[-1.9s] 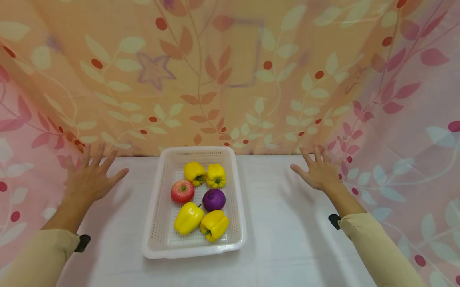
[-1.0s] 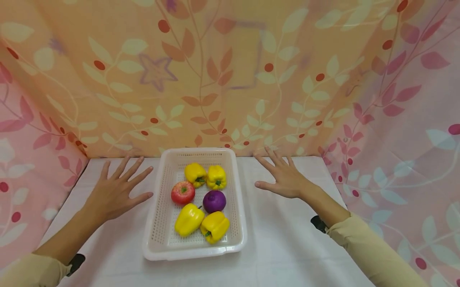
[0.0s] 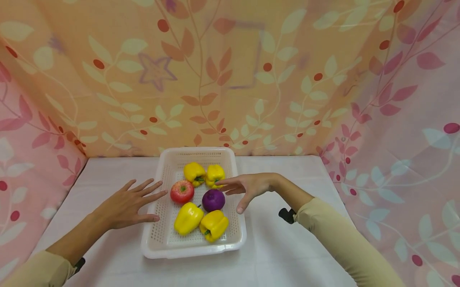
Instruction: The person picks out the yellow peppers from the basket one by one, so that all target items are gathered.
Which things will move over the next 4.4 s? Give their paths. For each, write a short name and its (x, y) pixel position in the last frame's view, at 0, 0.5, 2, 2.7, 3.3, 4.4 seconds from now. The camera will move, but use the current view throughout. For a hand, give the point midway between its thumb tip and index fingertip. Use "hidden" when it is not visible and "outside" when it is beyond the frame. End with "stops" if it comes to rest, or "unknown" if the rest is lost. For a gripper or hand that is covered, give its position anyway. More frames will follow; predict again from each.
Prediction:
right hand: (222, 199) (213, 208) (204, 225) (203, 225) (205, 224) (209, 213)

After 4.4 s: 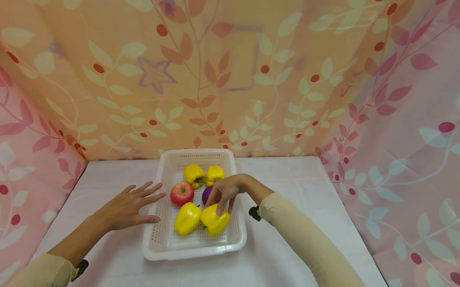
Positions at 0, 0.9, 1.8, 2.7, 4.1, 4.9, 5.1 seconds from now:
yellow bell pepper: (215, 219) (231, 172) (280, 163) (294, 175) stops
right hand: (209, 214) (233, 168) (285, 161) (302, 174) (284, 159) (232, 161) (223, 167)

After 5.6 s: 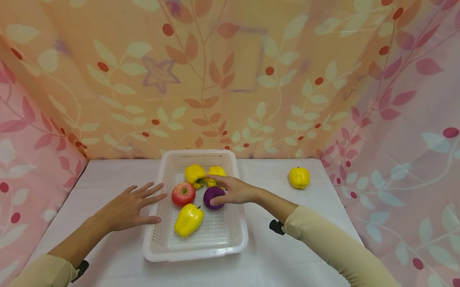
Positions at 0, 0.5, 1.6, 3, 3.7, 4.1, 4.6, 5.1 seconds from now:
long yellow bell pepper: (188, 220) (188, 220) (187, 219) (194, 215) (232, 181) (250, 165) (267, 164) (276, 174)
right hand: (206, 190) (195, 212) (186, 218) (191, 213) (229, 179) (249, 164) (266, 163) (278, 172)

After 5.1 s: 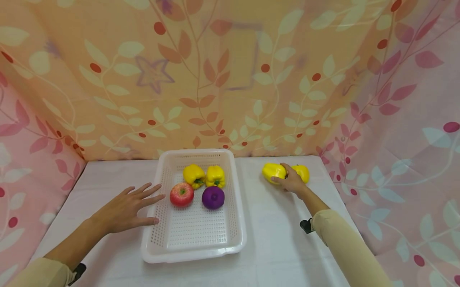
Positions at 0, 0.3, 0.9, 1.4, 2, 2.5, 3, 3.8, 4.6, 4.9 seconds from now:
right hand: (277, 170) (279, 173) (280, 173) (283, 170) (258, 151) (231, 149) (214, 159) (209, 165) (208, 172) (208, 172)

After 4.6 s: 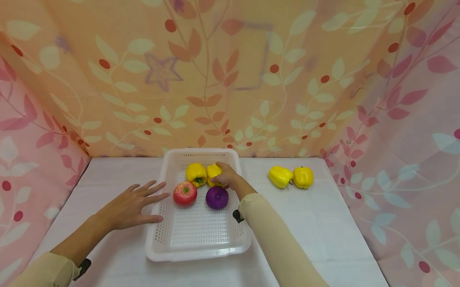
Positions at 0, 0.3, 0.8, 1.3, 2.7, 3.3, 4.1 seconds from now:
yellow bell pepper: (216, 175) (217, 176) (217, 171) (222, 159) (262, 166) (263, 181) (265, 183)
right hand: (212, 172) (212, 172) (213, 167) (220, 154) (260, 164) (262, 180) (266, 180)

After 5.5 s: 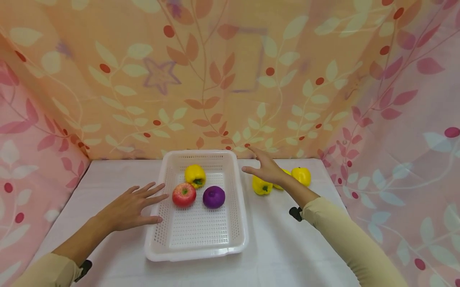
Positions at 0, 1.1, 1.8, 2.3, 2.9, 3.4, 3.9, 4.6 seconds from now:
yellow bell pepper: (195, 176) (195, 176) (194, 175) (194, 175) (194, 175) (196, 173) (202, 165) (232, 164)
right hand: (244, 157) (201, 172) (193, 176) (193, 176) (194, 175) (198, 172) (203, 164) (233, 164)

